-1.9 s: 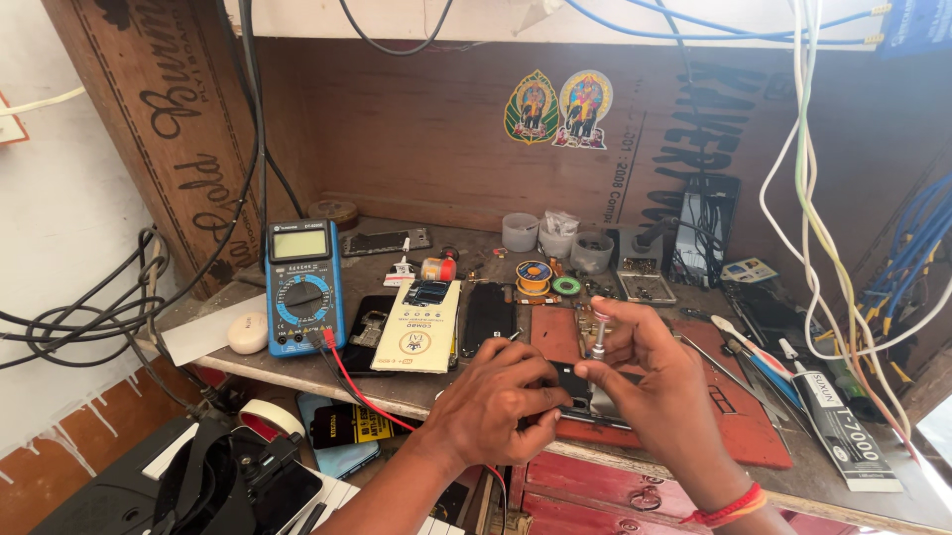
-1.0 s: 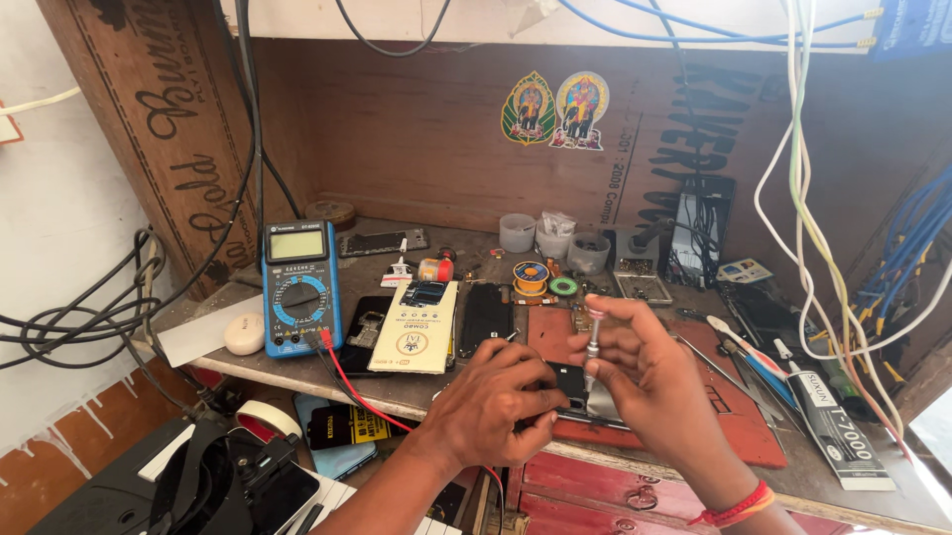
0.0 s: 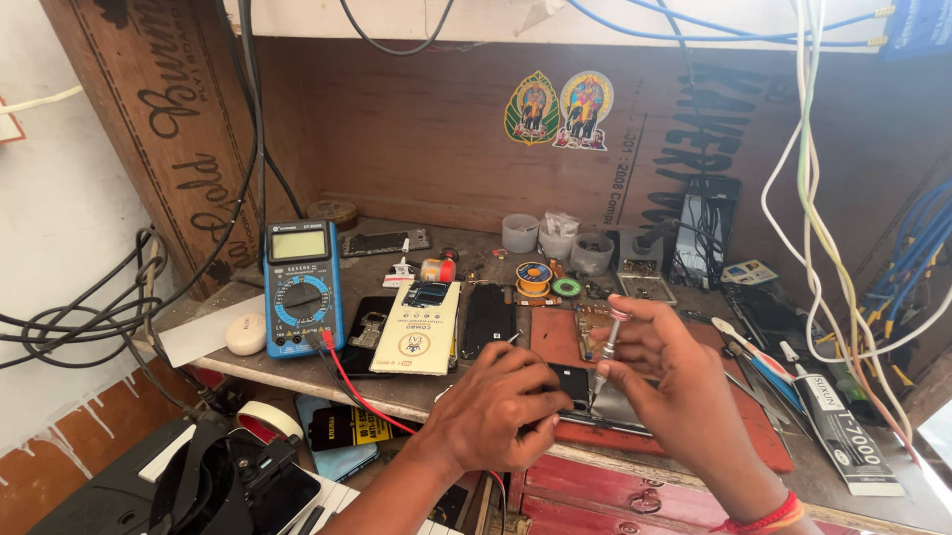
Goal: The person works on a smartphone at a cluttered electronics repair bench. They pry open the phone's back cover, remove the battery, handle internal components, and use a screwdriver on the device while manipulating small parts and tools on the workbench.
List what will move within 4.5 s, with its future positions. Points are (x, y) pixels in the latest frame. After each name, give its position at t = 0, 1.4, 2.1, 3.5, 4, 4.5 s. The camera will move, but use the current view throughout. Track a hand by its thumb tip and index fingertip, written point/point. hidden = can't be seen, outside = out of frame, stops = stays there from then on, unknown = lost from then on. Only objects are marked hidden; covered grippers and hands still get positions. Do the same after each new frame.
right hand: (600, 367)/(613, 303) (584, 378)/(592, 305) (597, 372)/(620, 302) (612, 378)/(643, 310) stops

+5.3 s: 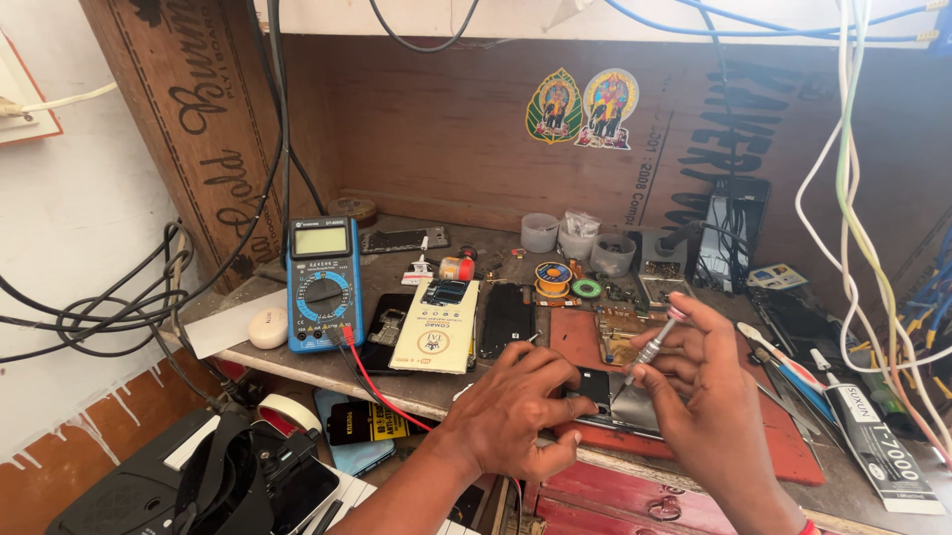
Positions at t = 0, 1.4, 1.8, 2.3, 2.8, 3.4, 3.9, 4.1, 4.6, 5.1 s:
silver precision screwdriver with pink cap: (652, 349) (642, 354) (629, 356) (621, 359) (622, 361) (614, 361) (600, 364) stops
left hand: (565, 443)/(585, 413) (562, 429)/(588, 410) (556, 422)/(586, 407) stops
right hand: (643, 370)/(677, 297) (631, 377)/(665, 305) (618, 381)/(654, 309) (609, 384)/(641, 311) (611, 384)/(642, 310) (606, 387)/(628, 311) (601, 388)/(605, 315) (593, 393)/(596, 320) (584, 390)/(593, 319) (593, 389)/(595, 319)

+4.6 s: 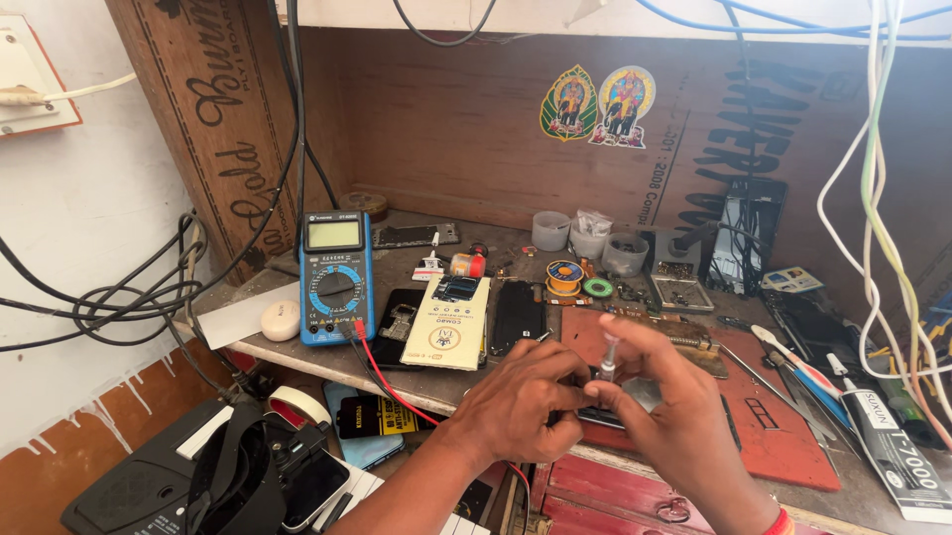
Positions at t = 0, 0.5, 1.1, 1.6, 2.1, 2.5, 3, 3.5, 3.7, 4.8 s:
silver precision screwdriver with pink cap: (607, 367) (605, 366) (608, 363) (611, 363) (814, 338) (840, 354) (863, 351) (814, 354) stops
left hand: (565, 424)/(587, 410) (565, 424)/(591, 407) (563, 424)/(590, 405) (566, 421)/(598, 403) (566, 418)/(598, 408) (560, 411)/(590, 395) (577, 414)/(573, 362) (580, 466)/(608, 388) (582, 468)/(607, 393) (579, 476)/(605, 389)
right hand: (595, 390)/(604, 319) (604, 389)/(608, 318) (594, 383)/(608, 316) (593, 383)/(615, 321) (783, 345)/(863, 304) (815, 361)/(902, 329) (840, 360)/(926, 323) (803, 363)/(861, 316) stops

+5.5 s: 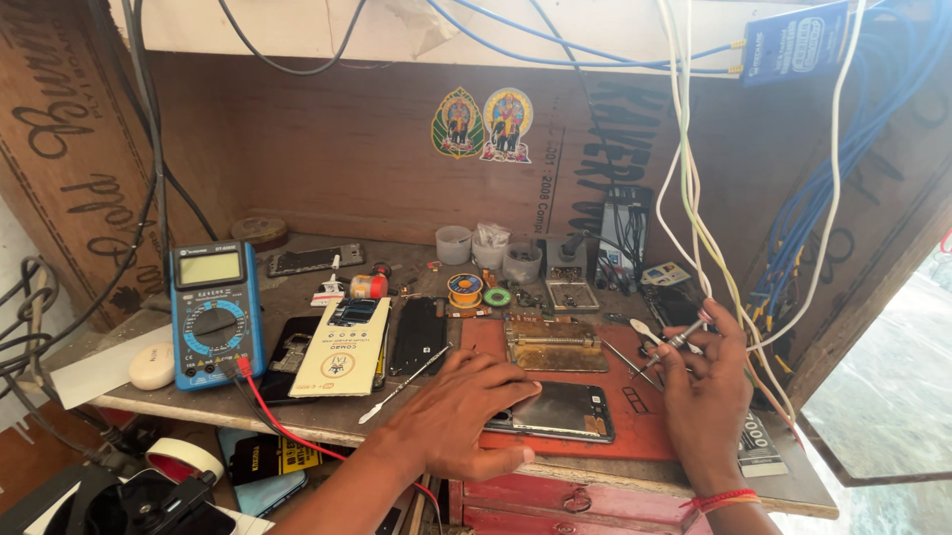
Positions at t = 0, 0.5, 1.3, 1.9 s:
silver precision screwdriver with pink cap: (678, 340) (679, 340) (575, 327) (567, 330)
left hand: (521, 466)/(534, 391) (504, 482)/(522, 403) (511, 471)/(520, 409) (510, 469)/(520, 409)
right hand: (668, 350)/(708, 305) (667, 351)/(707, 306) (563, 330)/(592, 295) (553, 334)/(582, 299)

